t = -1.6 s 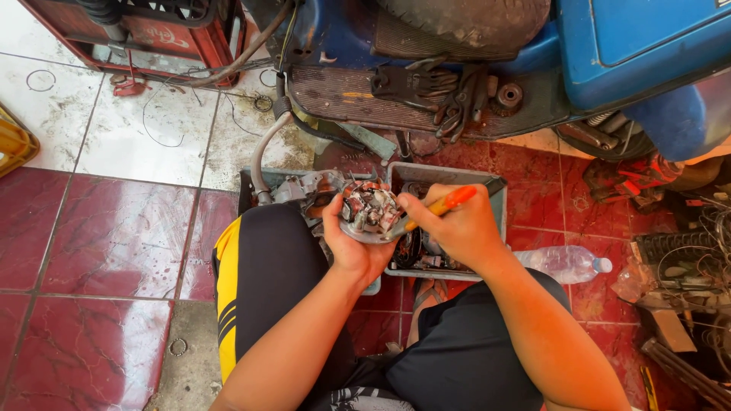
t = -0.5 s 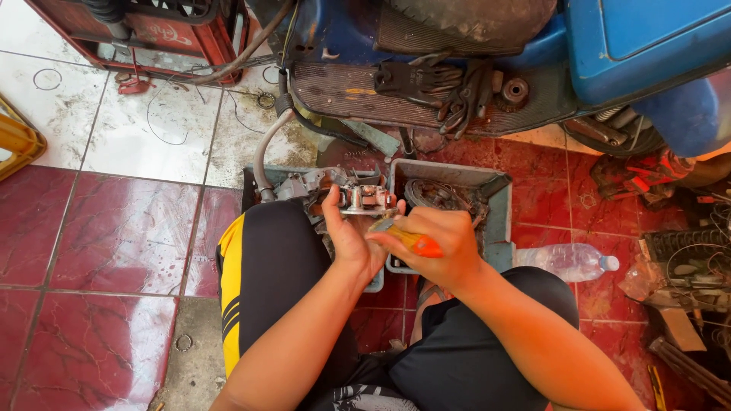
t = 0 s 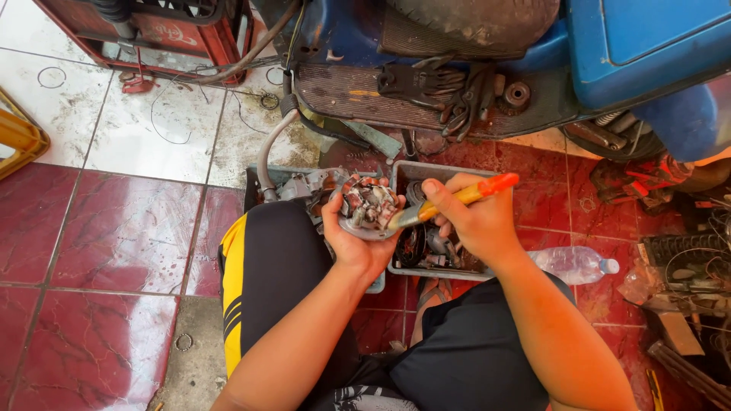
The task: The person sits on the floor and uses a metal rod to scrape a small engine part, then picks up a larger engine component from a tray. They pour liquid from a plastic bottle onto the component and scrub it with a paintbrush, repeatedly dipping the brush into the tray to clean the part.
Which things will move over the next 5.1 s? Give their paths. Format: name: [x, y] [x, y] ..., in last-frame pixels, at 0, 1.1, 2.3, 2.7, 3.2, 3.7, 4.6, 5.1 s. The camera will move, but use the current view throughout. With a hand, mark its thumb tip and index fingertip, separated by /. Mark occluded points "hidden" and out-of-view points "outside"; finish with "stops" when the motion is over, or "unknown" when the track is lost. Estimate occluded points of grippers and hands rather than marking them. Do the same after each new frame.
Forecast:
round metal stator plate with copper coils: [369, 207] [369, 212] [386, 212] [399, 220] [404, 229] [407, 237] [411, 234] [387, 218]
paintbrush with yellow and orange handle: [451, 201] [434, 216] [432, 229] [440, 218] [444, 223] [452, 198] [477, 191] [478, 186]
left hand: [340, 193]/[369, 182] [343, 196]/[353, 176] [363, 196]/[375, 175] [369, 202]/[400, 183] [375, 207]/[409, 193] [383, 194]/[419, 183] [396, 208]/[429, 195] [340, 193]/[399, 168]
right hand: [425, 185]/[437, 206] [413, 215]/[413, 212] [417, 228]/[407, 223] [424, 208]/[426, 227] [427, 214]/[429, 235] [440, 198]/[438, 194] [467, 183]/[470, 196] [470, 175]/[459, 186]

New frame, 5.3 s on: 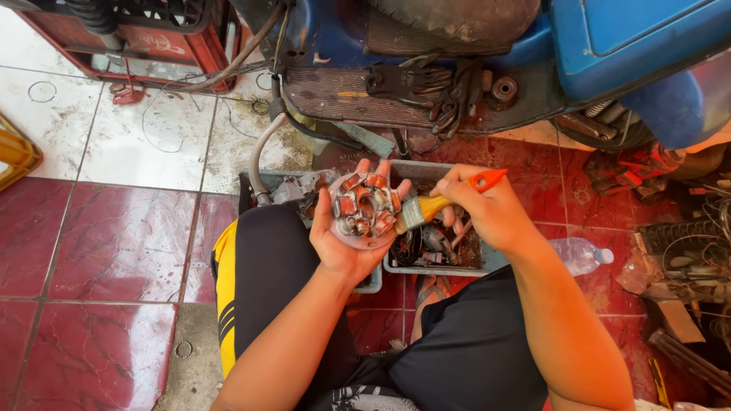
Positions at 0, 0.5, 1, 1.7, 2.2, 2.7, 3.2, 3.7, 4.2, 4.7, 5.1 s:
round metal stator plate with copper coils: [365, 211] [352, 204] [358, 206] [360, 208] [363, 210] [365, 213] [369, 218] [365, 217] [366, 220] [368, 220] [363, 217]
paintbrush with yellow and orange handle: [448, 199] [428, 212] [425, 201] [423, 203] [420, 200] [420, 205] [421, 212] [418, 211] [407, 230] [407, 236] [416, 216]
left hand: [321, 192]/[366, 162] [320, 194]/[347, 173] [326, 194]/[356, 178] [324, 193]/[360, 182] [332, 192]/[366, 184] [344, 194]/[358, 180] [349, 199]/[357, 187] [343, 195]/[353, 185] [347, 193]/[351, 186] [346, 196]/[351, 192] [355, 191]/[355, 181]
right hand: [440, 185]/[435, 201] [418, 210]/[419, 218] [417, 197]/[417, 208] [415, 198]/[412, 207] [415, 191]/[414, 202] [415, 197]/[411, 209] [414, 202]/[413, 217] [409, 203]/[406, 220] [398, 223]/[409, 237] [395, 230]/[407, 244] [412, 208]/[412, 225]

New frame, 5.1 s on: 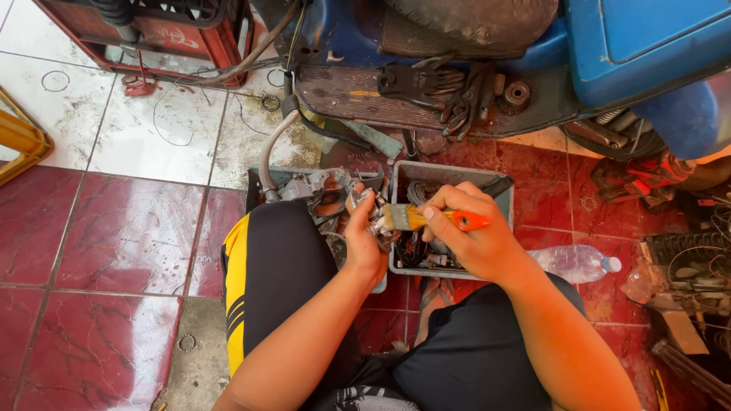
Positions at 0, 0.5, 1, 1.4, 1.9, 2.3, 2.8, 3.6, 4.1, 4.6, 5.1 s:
round metal stator plate with copper coils: [373, 217] [380, 224] [383, 220] [391, 222] [391, 224] [397, 227] [405, 229] [405, 228] [403, 229] [410, 232] [402, 228]
paintbrush with yellow and orange handle: [432, 218] [437, 219] [443, 206] [453, 209] [454, 210] [456, 200] [447, 212] [471, 192] [472, 186] [471, 190] [481, 197]
left hand: [367, 191]/[366, 181] [370, 200]/[362, 186] [361, 197]/[373, 178] [366, 201]/[385, 175] [369, 203]/[384, 179] [378, 206]/[392, 178] [399, 202]/[404, 171] [374, 203]/[402, 178] [370, 203]/[406, 178] [377, 208]/[407, 183] [372, 206]/[401, 179]
right hand: [428, 210]/[427, 227] [428, 209]/[431, 227] [437, 196]/[429, 208] [450, 198]/[440, 209] [448, 198]/[440, 217] [455, 190]/[441, 197] [441, 201]/[448, 219] [472, 178]/[457, 188] [470, 171]/[455, 180] [468, 177]/[456, 187] [474, 181]/[471, 202]

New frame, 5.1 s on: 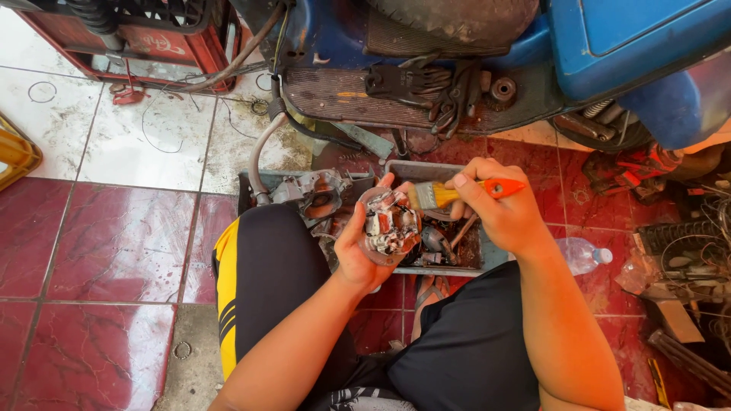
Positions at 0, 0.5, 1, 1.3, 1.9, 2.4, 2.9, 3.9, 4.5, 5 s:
round metal stator plate with copper coils: [388, 226] [394, 231] [413, 237] [407, 240] [393, 236] [396, 233] [402, 236] [303, 206] [275, 205] [292, 202]
paintbrush with yellow and orange handle: [463, 192] [452, 188] [466, 207] [453, 208] [435, 199] [437, 197] [428, 153] [360, 227] [373, 198] [392, 195]
left hand: [357, 205]/[386, 177] [355, 205]/[399, 179] [383, 214]/[429, 192] [379, 218]/[411, 199] [360, 212]/[395, 188] [368, 212]/[392, 197] [369, 210]/[407, 183] [279, 185]/[301, 179] [243, 184]/[265, 169] [262, 180]/[285, 166]
right hand: [454, 176]/[453, 197] [447, 180]/[438, 185] [467, 251]/[465, 243] [435, 273]/[458, 269] [419, 282]/[442, 287] [399, 279]/[424, 280] [450, 179]/[438, 174] [360, 249]/[360, 243] [372, 201]/[376, 193] [404, 196]/[402, 190]

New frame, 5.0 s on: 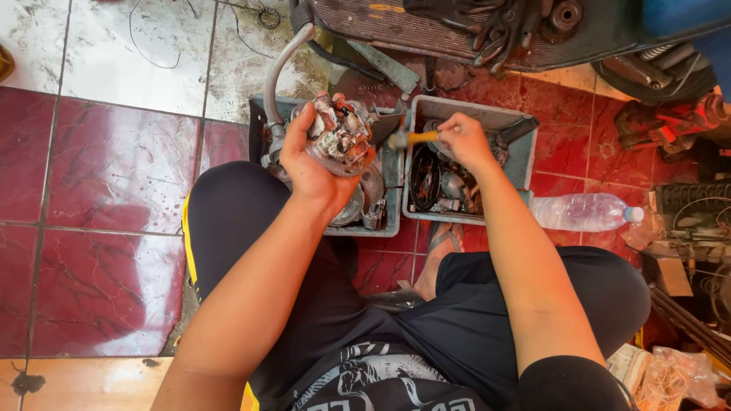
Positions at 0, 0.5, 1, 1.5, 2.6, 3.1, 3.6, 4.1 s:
round metal stator plate with copper coils: [339, 136] [353, 136] [358, 137] [385, 132] [448, 140] [448, 149] [434, 150] [437, 157]
paintbrush with yellow and orange handle: [427, 136] [443, 151] [432, 151] [579, 103] [579, 117] [569, 119] [537, 125] [535, 136]
left hand: [308, 106]/[332, 91] [328, 108]/[351, 98] [332, 109]/[357, 100] [357, 99]/[390, 97] [422, 106]/[459, 84] [426, 114]/[456, 95] [411, 117]/[435, 97] [415, 121]/[438, 105]
right hand: [441, 137]/[439, 131] [459, 153]/[457, 147] [432, 145]/[425, 147] [593, 60]/[584, 5] [579, 81]/[548, 88] [563, 108]/[550, 121] [533, 115]/[523, 130] [524, 125]/[511, 138]

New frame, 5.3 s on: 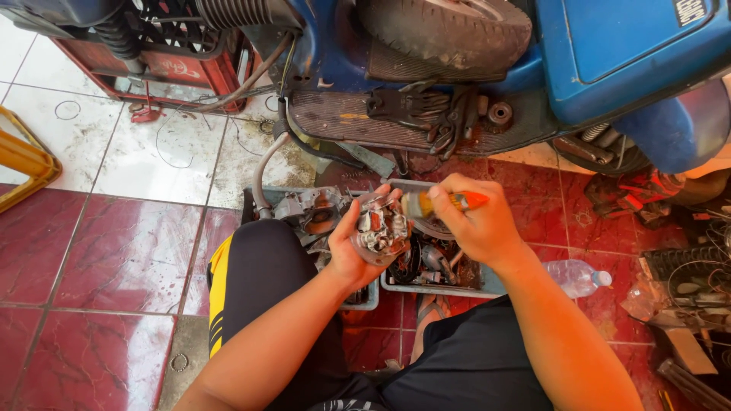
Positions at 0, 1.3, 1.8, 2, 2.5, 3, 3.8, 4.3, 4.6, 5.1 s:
round metal stator plate with copper coils: [382, 229] [384, 233] [379, 233] [377, 231] [371, 224] [364, 217] [353, 215] [345, 214] [339, 217] [354, 218]
paintbrush with yellow and orange handle: [443, 202] [442, 195] [440, 198] [447, 201] [446, 204] [429, 212] [408, 230] [394, 232] [385, 232] [413, 211]
left hand: [354, 202]/[385, 186] [353, 203]/[392, 187] [338, 200]/[393, 187] [336, 202]/[389, 186] [328, 196]/[382, 179] [319, 194]/[364, 176] [318, 196]/[352, 184] [310, 199]/[340, 190] [306, 201]/[335, 196] [326, 192]/[352, 186]
right hand: [437, 191]/[436, 204] [438, 183]/[428, 195] [434, 187]/[431, 204] [441, 189]/[436, 207] [438, 192]/[430, 209] [422, 197]/[417, 220] [398, 216]/[396, 238] [386, 219]/[376, 236] [379, 220]/[373, 236] [410, 203]/[398, 206]

